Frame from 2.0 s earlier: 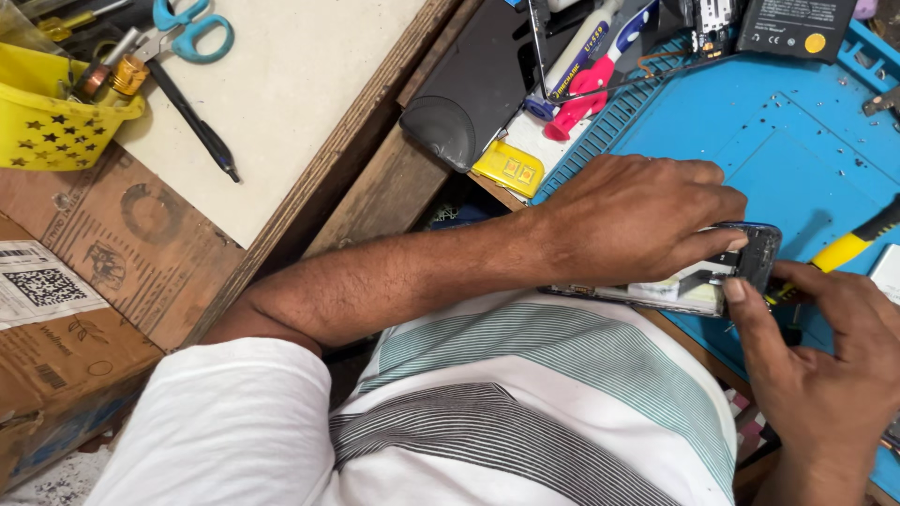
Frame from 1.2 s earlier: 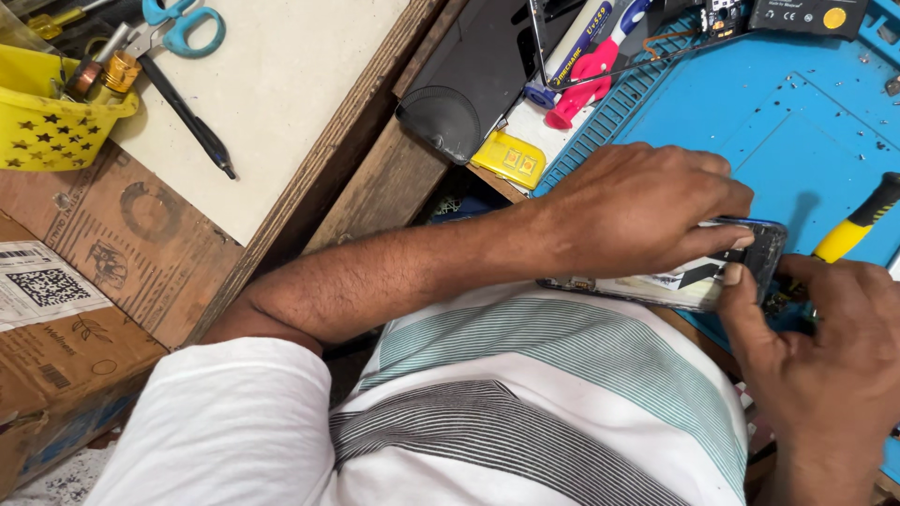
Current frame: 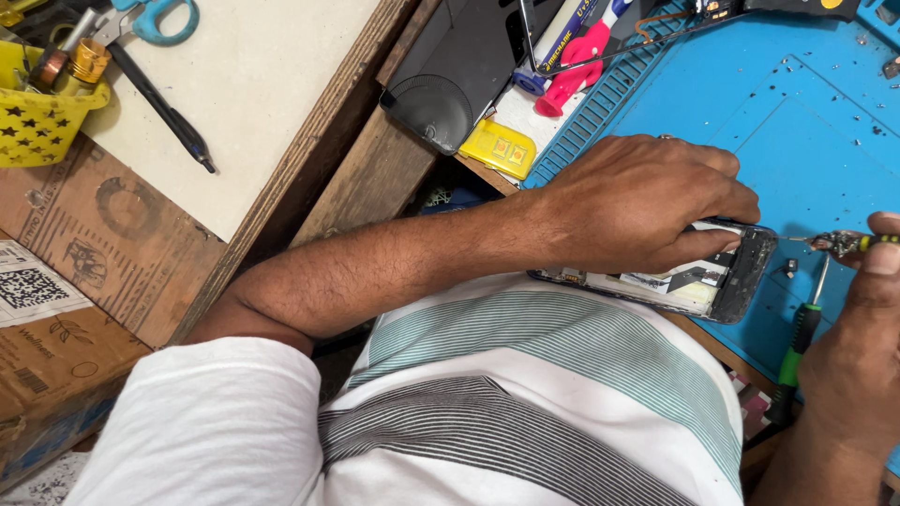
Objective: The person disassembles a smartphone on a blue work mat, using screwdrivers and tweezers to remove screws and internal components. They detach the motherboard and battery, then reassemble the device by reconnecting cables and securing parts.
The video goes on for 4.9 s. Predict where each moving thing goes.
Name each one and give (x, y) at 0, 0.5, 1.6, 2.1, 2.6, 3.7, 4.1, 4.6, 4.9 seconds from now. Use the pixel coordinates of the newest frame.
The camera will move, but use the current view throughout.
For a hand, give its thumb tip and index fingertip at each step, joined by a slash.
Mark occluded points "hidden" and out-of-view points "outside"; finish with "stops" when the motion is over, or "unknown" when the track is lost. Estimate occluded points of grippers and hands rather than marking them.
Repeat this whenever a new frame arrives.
opened smartphone with blue frame: (655, 261) (654, 261) (685, 207) (686, 205) (687, 205) (694, 202) (696, 193) (684, 214) (662, 232)
yellow and black screwdriver: (875, 243) (867, 246) (874, 207) outside outside outside outside stops
black phone speaker module: (744, 275) (742, 274) (766, 239) (768, 242) (771, 241) (782, 235) (802, 200) (798, 204) (775, 243)
left hand: (724, 244)/(739, 222) (727, 244)/(734, 223) (680, 275)/(771, 191) (679, 274)/(774, 190) (681, 272)/(773, 190) (705, 281)/(783, 177) (719, 245)/(799, 136) (732, 226)/(790, 145) (717, 256)/(777, 158)
right hand: (886, 280)/(856, 261) (857, 285)/(839, 268) (842, 226)/(829, 219) (864, 224)/(870, 201) (899, 226)/(876, 211) outside/(864, 232) (815, 240)/(872, 226) (772, 251)/(793, 251) (794, 258)/(790, 247)

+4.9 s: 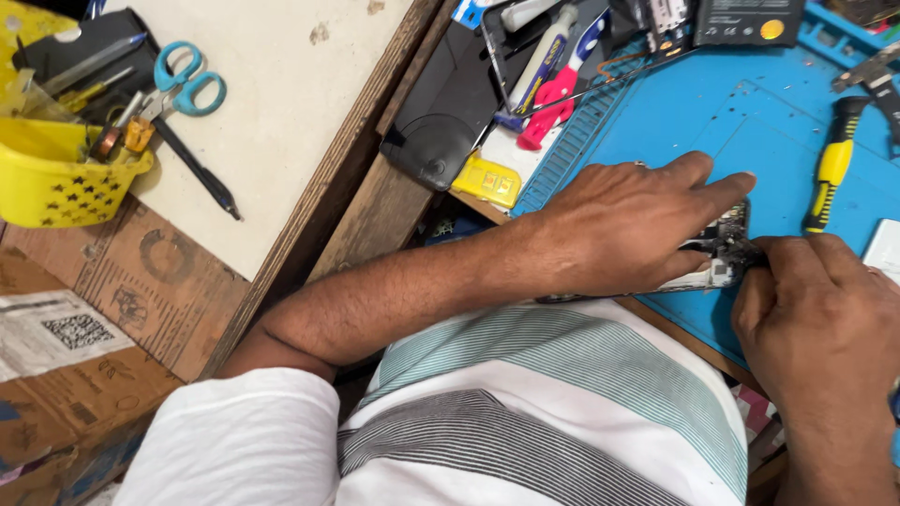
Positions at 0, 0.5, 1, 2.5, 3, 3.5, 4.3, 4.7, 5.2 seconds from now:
opened smartphone with blue frame: (643, 250) (633, 234) (623, 223) (627, 225) (623, 227) (656, 237) (647, 240) stops
black phone speaker module: (748, 254) (866, 236) (851, 244) (766, 193) stops
left hand: (693, 269)/(737, 177) (680, 262)/(717, 181) (827, 221)/(851, 186) (684, 239)/(687, 225) (686, 254)/(692, 232) (704, 279)/(725, 246) (728, 259)/(722, 240) (712, 191)/(704, 176) (690, 235)/(722, 160)
right hand: (774, 267)/(769, 257) (883, 278)/(877, 258) (870, 274)/(854, 248) (744, 261)/(759, 253) (737, 264)/(755, 245) (751, 280)/(769, 242) (731, 269)/(778, 218) (727, 262)/(768, 219) (735, 258)/(772, 217)

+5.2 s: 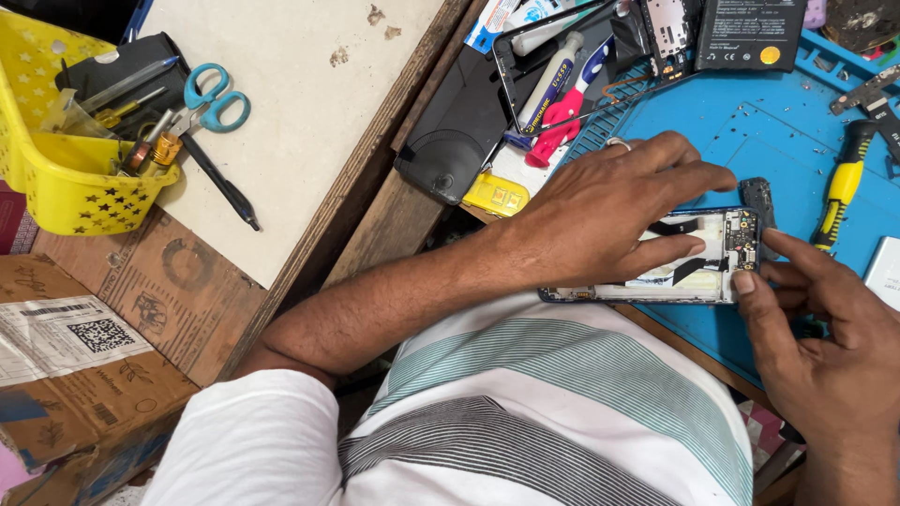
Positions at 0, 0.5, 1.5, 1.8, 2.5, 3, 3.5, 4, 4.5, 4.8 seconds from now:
yellow and black screwdriver: (842, 193) (842, 193) (827, 200) outside outside (866, 92) outside (879, 108) outside outside
green and black screwdriver: hidden hidden (804, 373) (823, 367) (774, 325) stops
left hand: (698, 253)/(726, 183) (660, 252)/(704, 187) (667, 316)/(702, 216) (652, 333)/(704, 223) outside (859, 88)/(868, 112) outside (842, 112)/(837, 117) outside/(895, 257) (843, 325)/outside
right hand: (742, 276)/(776, 237) (759, 278)/(786, 253) (802, 260)/(844, 265) outside outside (831, 280)/(887, 255) (840, 277)/(837, 262) (816, 266)/(833, 264) (813, 296)/(851, 242) (852, 285)/(865, 269)

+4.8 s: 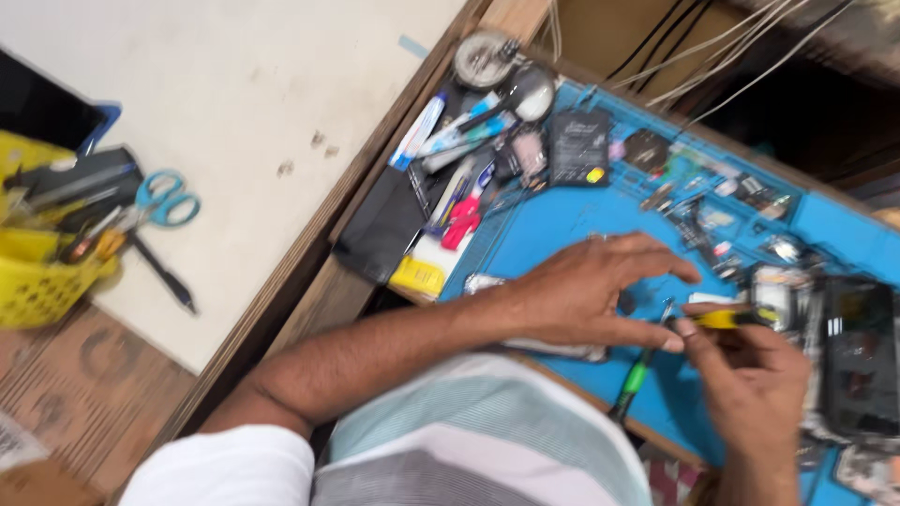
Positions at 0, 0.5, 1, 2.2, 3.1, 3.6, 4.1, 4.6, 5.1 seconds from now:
yellow and black screwdriver: (717, 319) (678, 403) (621, 395) (646, 376) (630, 369) (672, 356) (647, 381) (632, 394) (669, 388)
left hand: (669, 353)/(691, 281) (557, 376)/(575, 285) (570, 362)/(567, 280) (574, 356)/(569, 272) stops
right hand: (686, 330)/(693, 317) (664, 403)/(663, 372) (612, 399)/(618, 364) (632, 378)/(634, 351) (626, 386)/(612, 347) (654, 348)/(646, 321) (629, 376)/(634, 351) (623, 407)/(625, 378) (649, 377)/(650, 357)

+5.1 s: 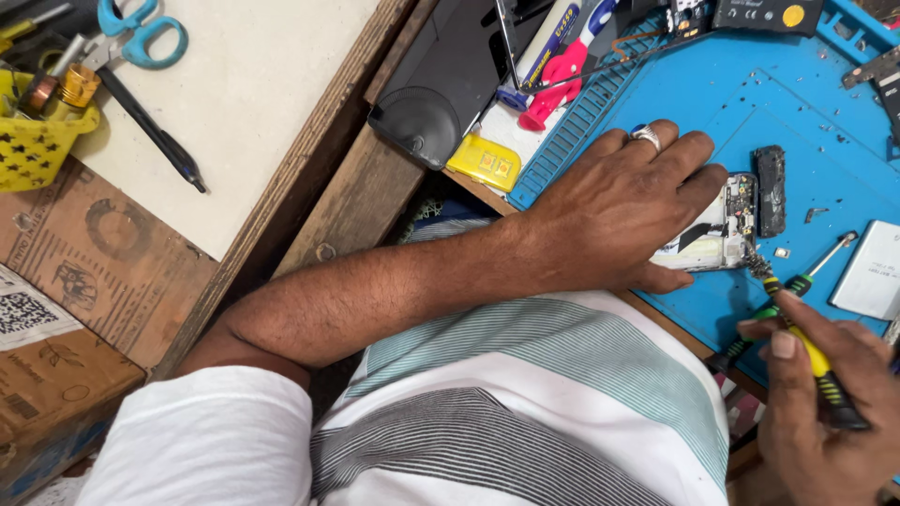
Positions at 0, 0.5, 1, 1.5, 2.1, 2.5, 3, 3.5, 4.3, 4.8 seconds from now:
opened smartphone with blue frame: (651, 221) (680, 233) (679, 232) (684, 239) (652, 241) (646, 243) (647, 237) (649, 235) (646, 232) (665, 237)
yellow and black screwdriver: (803, 344) (842, 360) (828, 359) (766, 366) (829, 350) (763, 354) (747, 337) (789, 328) (754, 322) (750, 326)
left hand: (676, 286)/(711, 173) (684, 233)/(738, 175) (677, 280)/(741, 193) (682, 295)/(760, 198) (678, 314)/(743, 186) (609, 311)/(657, 189) (609, 300)/(651, 200) (612, 302)/(650, 196) (623, 294)/(652, 192) (648, 319)/(691, 174)
right hand: (779, 328)/(782, 300) (822, 367)/(826, 338) (805, 364)/(813, 338) (748, 360)/(765, 329) (794, 342)/(799, 316) (752, 346)/(751, 315) (729, 347)/(726, 310) (800, 322)/(772, 307) (738, 337)/(732, 291) (743, 334)/(771, 301)

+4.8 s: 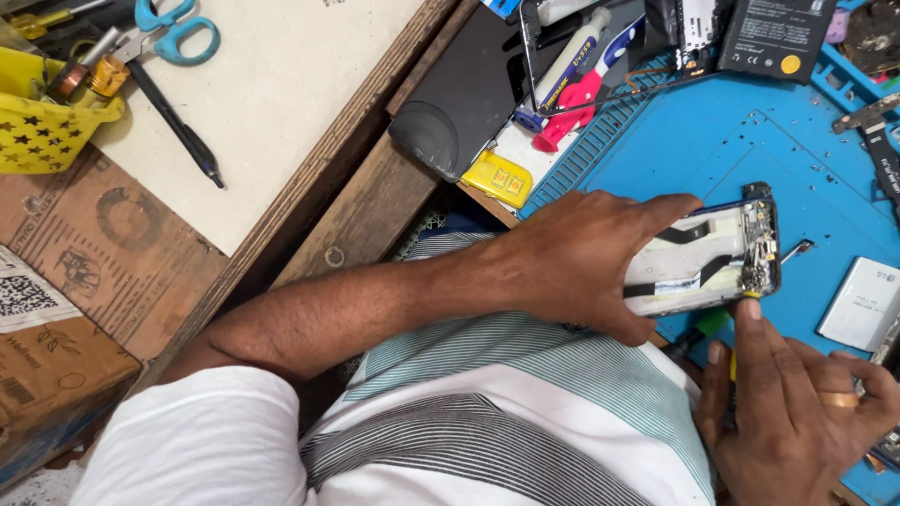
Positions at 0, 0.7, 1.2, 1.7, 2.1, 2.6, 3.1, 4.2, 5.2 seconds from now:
opened smartphone with blue frame: (664, 261) (680, 235) (773, 219) (780, 264) (799, 274) (822, 298) (804, 221) (817, 187) (805, 235)
yellow and black screwdriver: (741, 351) (839, 441) (775, 383) (775, 383) (775, 383) (775, 383) (775, 383) hidden hidden
left hand: (645, 339)/(691, 203) (651, 305)/(700, 185) (734, 210)/(799, 150) (682, 209)/(734, 172) (680, 205)/(697, 200) (726, 214)/(780, 159) (784, 138)/(794, 73) (770, 224)/(787, 105) (754, 251)/(819, 176)
right hand: (733, 360)/(760, 329) (777, 387)/(797, 352) (828, 344)/(868, 299) (803, 354)/(825, 328) (809, 358)/(834, 374) (816, 341)/outside (832, 328)/(840, 241) (778, 312)/(820, 230) (714, 325)/(723, 302)

